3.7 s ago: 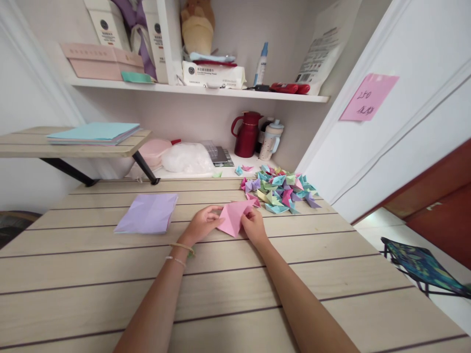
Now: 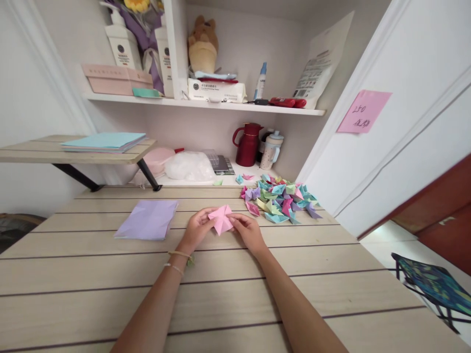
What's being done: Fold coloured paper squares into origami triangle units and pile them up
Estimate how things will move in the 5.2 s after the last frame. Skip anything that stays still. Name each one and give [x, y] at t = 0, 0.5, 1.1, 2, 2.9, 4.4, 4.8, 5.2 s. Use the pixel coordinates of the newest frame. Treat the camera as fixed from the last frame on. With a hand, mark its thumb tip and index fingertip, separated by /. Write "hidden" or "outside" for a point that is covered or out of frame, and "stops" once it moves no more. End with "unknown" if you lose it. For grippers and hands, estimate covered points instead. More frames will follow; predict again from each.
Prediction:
pink origami paper: [221, 219] [221, 220] [221, 221] [227, 223] [225, 230] [224, 220] [224, 221] [223, 224]
left hand: [219, 220]/[217, 210] [219, 221]/[216, 214] [217, 219]/[217, 217] [220, 221]/[221, 218] [224, 229]/[225, 220] [219, 220]/[219, 216] [219, 220]/[221, 220] [222, 226]/[222, 218]
right hand: [231, 221]/[226, 218] [229, 223]/[224, 216] [229, 223]/[221, 229] [232, 223]/[226, 219] [229, 230]/[223, 220] [231, 221]/[233, 215] [232, 219]/[233, 216] [227, 230]/[225, 219]

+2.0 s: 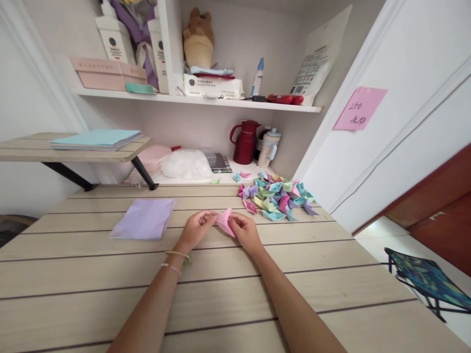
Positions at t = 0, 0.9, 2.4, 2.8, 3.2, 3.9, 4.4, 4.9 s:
right hand: [230, 221]/[223, 217] [226, 229]/[220, 218] [228, 220]/[231, 214] [229, 218]/[230, 215] [224, 229]/[222, 218] [223, 228]/[222, 218] [228, 224]/[225, 215] [223, 228]/[222, 218]

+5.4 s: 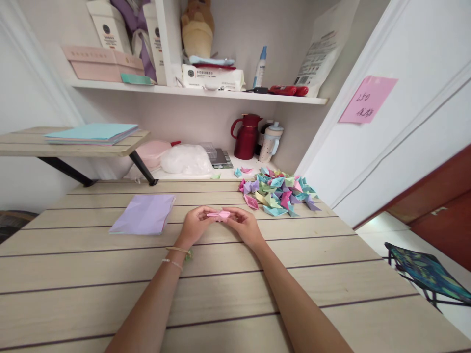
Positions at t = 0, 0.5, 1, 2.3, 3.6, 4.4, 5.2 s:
right hand: [225, 220]/[224, 209] [225, 219]/[224, 216] [225, 218]/[223, 219] [228, 221]/[223, 214] [227, 220]/[222, 214] [223, 222]/[226, 213] [225, 222]/[222, 220]

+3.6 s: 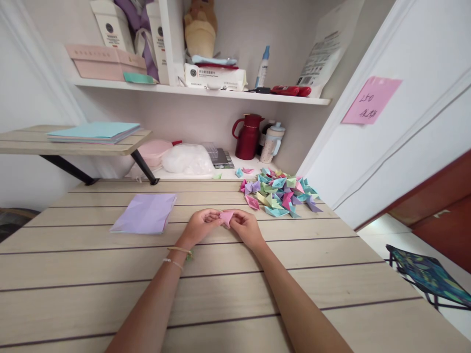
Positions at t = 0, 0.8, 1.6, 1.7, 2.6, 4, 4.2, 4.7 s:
pink origami paper: [226, 218] [221, 221] [218, 221] [218, 222] [221, 220] [258, 195] stops
left hand: [224, 222]/[224, 215] [218, 221]/[224, 214] [220, 218]/[221, 219] [219, 216]/[220, 217] [222, 219]/[221, 215] [215, 211]/[215, 210] [215, 212]/[217, 210] [216, 215]/[217, 214]
right hand: [228, 220]/[223, 214] [225, 222]/[228, 213] [227, 222]/[223, 220] [227, 222]/[223, 220] [227, 219]/[225, 218] [226, 220]/[222, 215] [196, 227]/[190, 221] [155, 234]/[152, 236]

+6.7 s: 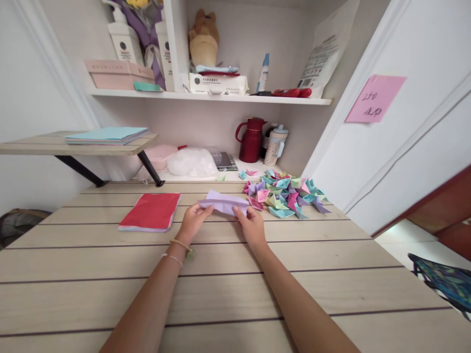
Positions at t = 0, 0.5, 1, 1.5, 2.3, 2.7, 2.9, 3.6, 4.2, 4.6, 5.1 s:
lavender origami paper: [224, 204] [220, 200] [216, 202] [216, 199] [218, 201] [216, 201] [222, 209] [220, 198] [220, 207] [222, 207] [223, 204]
left hand: [214, 208]/[213, 205] [213, 206]/[212, 203] [218, 212]/[215, 204] [217, 212]/[216, 210] [219, 214]/[219, 214] [216, 211]/[214, 207] [218, 214]/[215, 210] [217, 209]/[215, 207] [215, 210]/[217, 205] [217, 213]/[218, 207] [220, 212]/[217, 210]
right hand: [236, 210]/[234, 210] [238, 212]/[231, 204] [228, 216]/[226, 213] [236, 209]/[234, 212] [236, 208]/[234, 213] [231, 213]/[233, 207] [228, 215]/[228, 213] [229, 215]/[229, 215] [226, 221]/[234, 197] [225, 221]/[223, 213] [231, 212]/[231, 212]

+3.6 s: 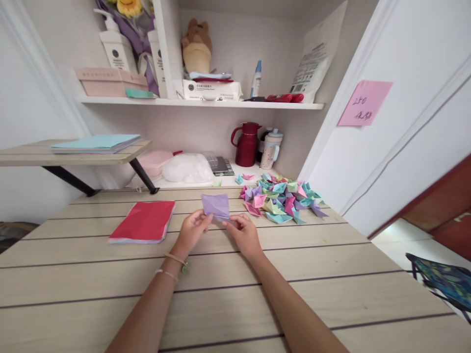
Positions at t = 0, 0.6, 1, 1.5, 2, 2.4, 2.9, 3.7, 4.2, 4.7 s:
lavender origami paper: [216, 206] [216, 216] [218, 215] [218, 212] [220, 216] [224, 224] [223, 229] [227, 233] [225, 235] [222, 236]
left hand: [212, 218]/[211, 215] [210, 219]/[213, 214] [213, 221]/[214, 215] [216, 221]/[213, 218] [214, 218]/[212, 212] [216, 219]/[218, 220] [217, 218]/[220, 216] [218, 227]/[218, 218] [218, 221]/[218, 217] [217, 222]/[217, 217]
right hand: [225, 224]/[225, 224] [222, 230]/[230, 204] [221, 230]/[219, 222] [227, 221]/[228, 221] [227, 223]/[223, 223] [229, 222]/[229, 226] [230, 224]/[222, 223] [231, 227]/[226, 224] [230, 230]/[222, 223] [231, 232]/[220, 222]

